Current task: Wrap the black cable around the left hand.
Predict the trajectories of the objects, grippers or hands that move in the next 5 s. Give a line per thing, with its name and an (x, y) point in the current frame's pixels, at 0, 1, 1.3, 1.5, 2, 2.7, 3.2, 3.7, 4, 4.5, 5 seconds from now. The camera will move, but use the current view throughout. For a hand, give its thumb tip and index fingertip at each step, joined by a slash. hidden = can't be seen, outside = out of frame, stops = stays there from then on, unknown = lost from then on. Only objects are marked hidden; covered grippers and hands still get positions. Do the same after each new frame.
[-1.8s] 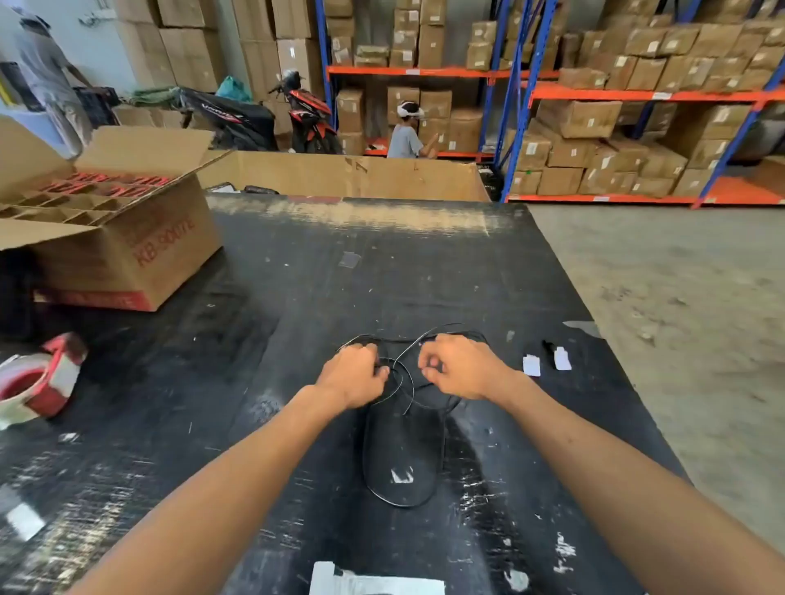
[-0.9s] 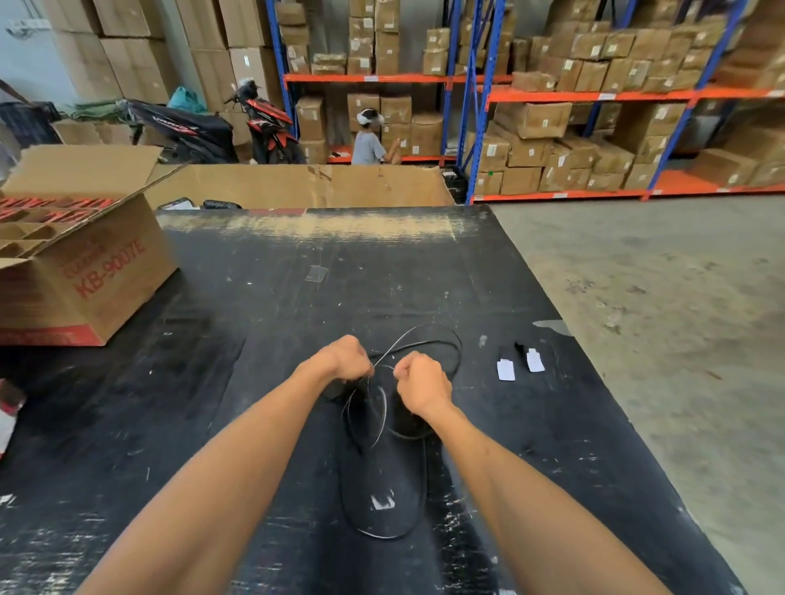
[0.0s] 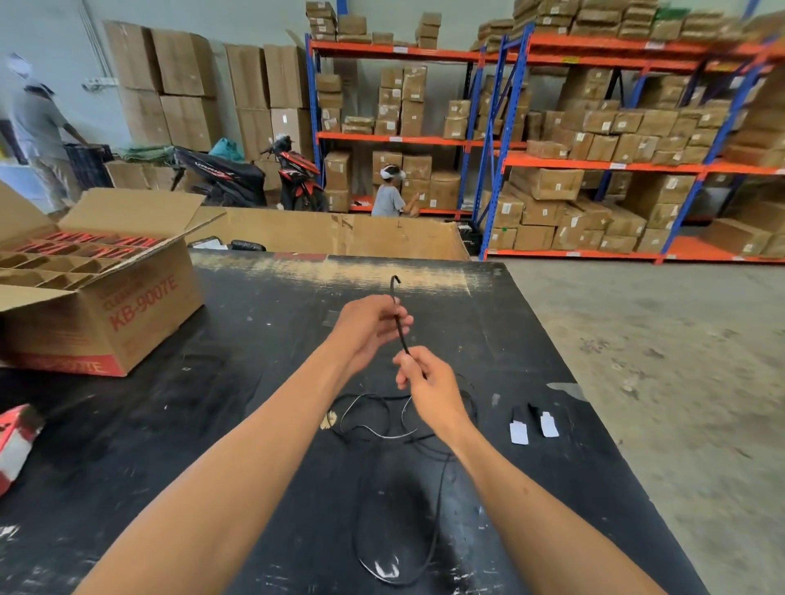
black cable: (399, 423) (398, 407) (391, 407) (394, 405) (409, 404) (371, 375) (418, 390) (365, 364) (394, 381) (362, 355) (379, 358)
left hand: (399, 307)/(402, 304) (403, 280)/(433, 273) (382, 265)/(427, 277) (365, 238)/(419, 253) (375, 332)/(399, 356) (329, 242)/(376, 248) (362, 325)/(394, 348) (304, 231)/(351, 238) (374, 299)/(423, 324) (327, 287)/(364, 297) (360, 278)/(412, 294)
right hand: (405, 358)/(395, 367) (400, 406)/(407, 414) (394, 399)/(403, 416) (393, 384)/(403, 418) (403, 307)/(428, 326) (370, 382)/(359, 407) (390, 285)/(422, 313) (371, 381)/(354, 396) (404, 350)/(410, 361) (390, 320)/(377, 334) (387, 375)/(395, 399)

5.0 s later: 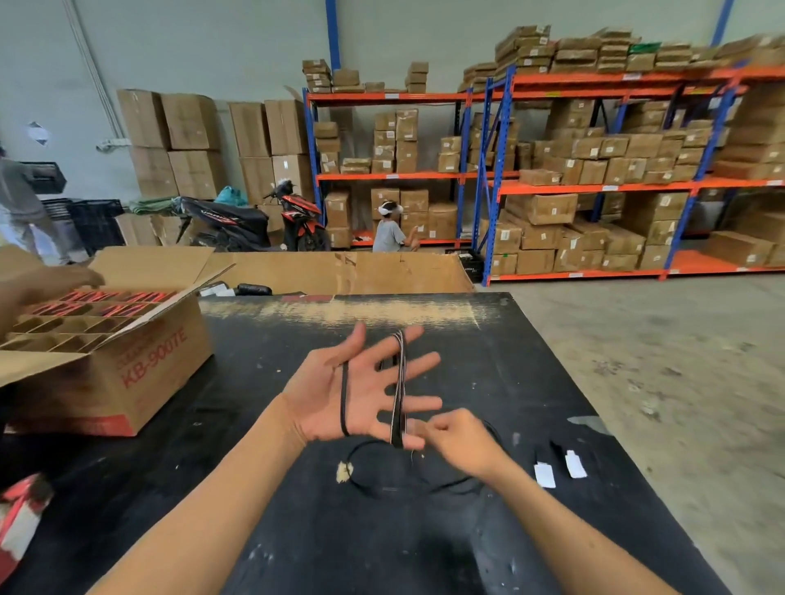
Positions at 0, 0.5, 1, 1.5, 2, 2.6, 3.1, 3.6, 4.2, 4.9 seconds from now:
black cable: (397, 411) (366, 401) (383, 393) (377, 398) (375, 362) (378, 398) (373, 358) (378, 416) (377, 353) (377, 428)
left hand: (375, 332)/(427, 345) (337, 336)/(375, 346) (357, 312)/(402, 321) (366, 349)/(399, 366) (344, 313)/(388, 314) (370, 346)/(396, 368) (346, 309)/(390, 315) (372, 363)/(406, 388) (343, 314)/(385, 314) (376, 377)/(407, 400)
right hand: (406, 426)/(416, 452) (400, 364)/(397, 391) (412, 417)/(420, 444) (413, 342)/(419, 372) (393, 433)/(389, 464) (406, 361)/(404, 387) (393, 429)/(397, 472) (420, 345)/(427, 372) (395, 433)/(383, 461) (403, 354)/(417, 378)

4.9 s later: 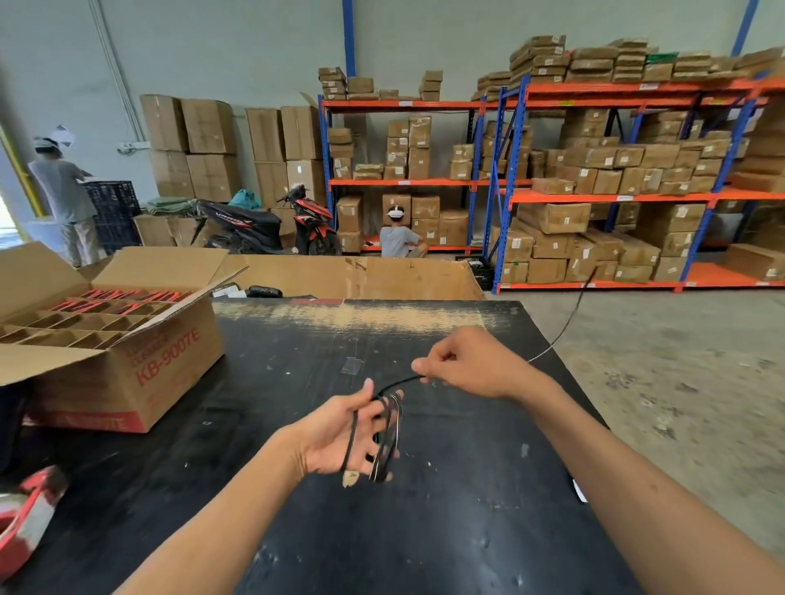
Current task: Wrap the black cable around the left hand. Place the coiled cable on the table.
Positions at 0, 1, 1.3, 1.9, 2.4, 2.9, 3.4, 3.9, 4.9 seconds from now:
black cable: (385, 433) (395, 467) (362, 401) (373, 393) (385, 405) (383, 419) (399, 435) (425, 456) (472, 464)
black tie strap with white tag: (579, 492) (579, 492) (579, 492) (579, 492) (579, 492) (579, 492) (579, 492) (579, 492) (571, 455)
left hand: (385, 382)/(415, 406) (407, 404)/(437, 435) (341, 356)/(378, 367) (343, 346)/(396, 352) (351, 348)/(352, 409) (357, 379)/(360, 428) (359, 398)/(393, 431) (425, 430)/(436, 417) (467, 438)/(477, 433)
right hand: (413, 360)/(426, 384) (419, 387)/(442, 407) (402, 409)/(397, 429) (395, 442)/(395, 464) (409, 415)/(402, 432) (421, 415)/(404, 434) (437, 427)/(419, 433) (443, 426)/(438, 421) (488, 435)/(488, 440)

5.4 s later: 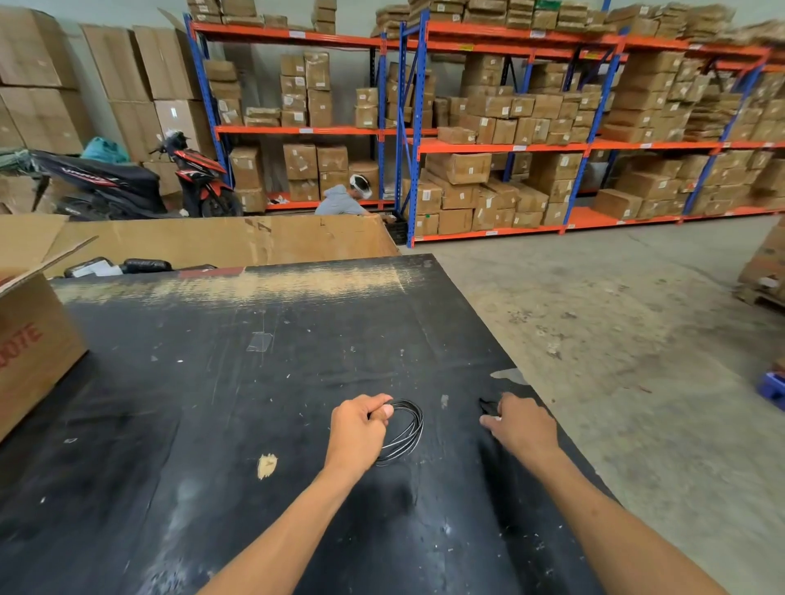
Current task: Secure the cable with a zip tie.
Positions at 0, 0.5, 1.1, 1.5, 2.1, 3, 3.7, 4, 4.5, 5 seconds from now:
black cable: (395, 431) (402, 435) (393, 412) (416, 411) (397, 400) (407, 426) (399, 430) (387, 398) (383, 374) (395, 390)
black tie strap with white tag: (488, 409) (486, 410) (430, 393) (415, 391) (389, 369) (409, 397) (410, 405) (383, 359) (360, 349) (373, 385)
left hand: (384, 407)/(392, 398) (388, 410)/(396, 401) (374, 393)/(379, 385) (393, 389)/(400, 378) (380, 378)/(382, 366) (385, 408)/(409, 395) (396, 410)/(404, 400) (369, 373)/(376, 369) (362, 372)/(367, 363) (378, 384)/(385, 368)
right hand: (487, 417)/(504, 415) (487, 423)/(497, 416) (430, 393)/(428, 387) (425, 384)/(426, 387) (412, 391)/(409, 379) (415, 404)/(413, 401) (419, 406)/(408, 407) (411, 359)/(401, 355) (393, 375)/(383, 355) (397, 368)/(387, 369)

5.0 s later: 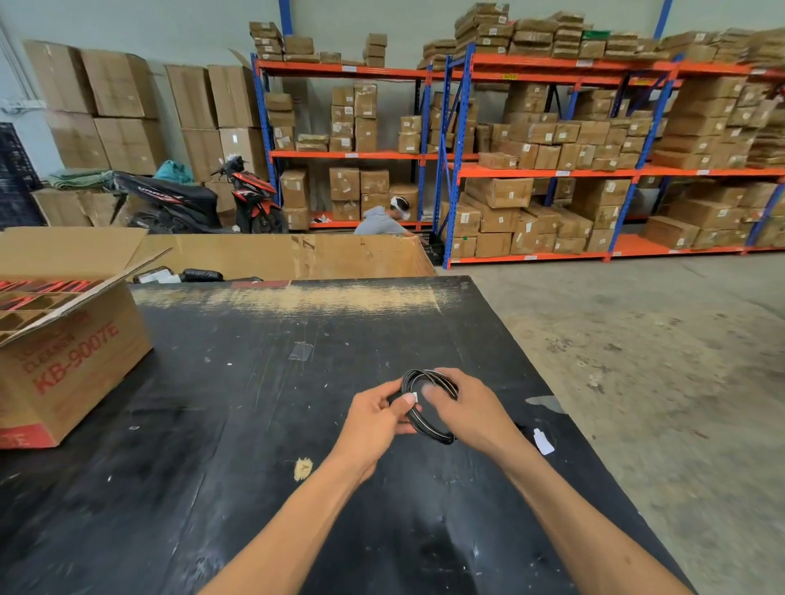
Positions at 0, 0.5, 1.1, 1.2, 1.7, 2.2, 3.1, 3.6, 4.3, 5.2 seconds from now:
black cable: (429, 405) (437, 438) (419, 436) (423, 442) (423, 435) (412, 436) (410, 447) (425, 446) (435, 435) (420, 432)
black tie strap with white tag: (410, 397) (409, 445) (395, 458) (401, 469) (410, 472) (403, 477) (422, 479) (433, 484) (427, 470) (414, 465)
black tie strap with white tag: (540, 439) (540, 439) (540, 439) (540, 439) (540, 439) (540, 439) (540, 439) (540, 439) (540, 439) (505, 437)
left hand: (413, 398)/(421, 383) (412, 445)/(420, 423) (398, 412)/(408, 403) (412, 415)/(420, 408) (409, 412)/(420, 410) (398, 411)/(412, 407) (391, 425)/(402, 422) (410, 412)/(421, 410) (413, 412)/(422, 407) (399, 412)/(412, 413)
right hand: (432, 384)/(423, 384) (452, 399)/(423, 406) (428, 400)/(415, 394) (429, 404)/(412, 404) (441, 407)/(429, 397) (426, 405)/(417, 400) (417, 411)/(404, 410) (438, 413)/(431, 413) (465, 397)/(461, 414) (521, 441)/(524, 442)

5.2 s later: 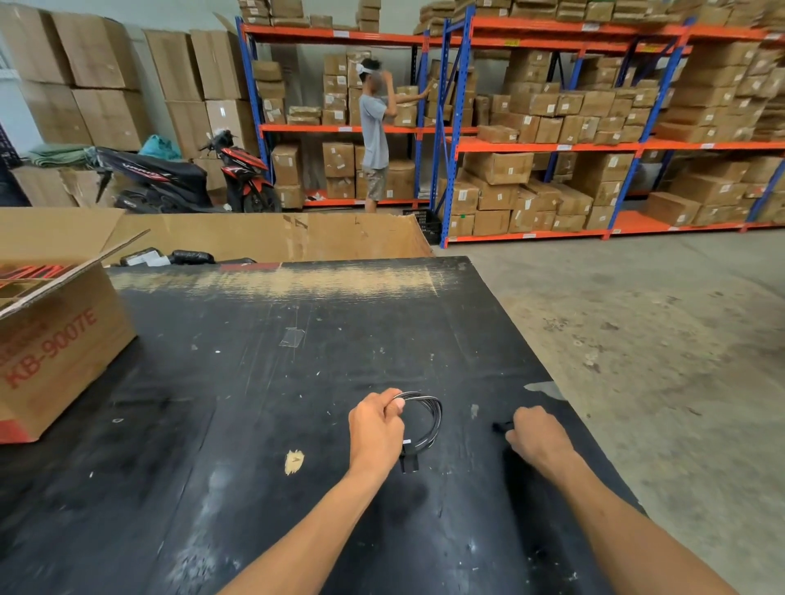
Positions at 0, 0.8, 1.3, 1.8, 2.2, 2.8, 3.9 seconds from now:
black cable: (415, 424) (435, 396) (414, 400) (417, 418) (432, 428) (432, 445) (477, 396)
black tie strap with white tag: (408, 459) (436, 449) (409, 437) (410, 451) (410, 462) (411, 478) (460, 389)
black tie strap with white tag: (503, 427) (417, 376) (399, 367) (412, 380) (435, 400) (444, 408) (497, 396)
left hand: (393, 404)/(406, 405) (415, 387)/(427, 378) (397, 378)/(406, 369) (407, 392)/(418, 383) (416, 414)/(434, 408) (414, 416)/(419, 407) (448, 405)/(453, 401)
right hand: (520, 430)/(523, 431) (433, 394)/(433, 392) (424, 395)/(429, 384) (434, 391)/(434, 383) (444, 406)/(444, 405) (450, 405)/(436, 389) (521, 416)/(504, 405)

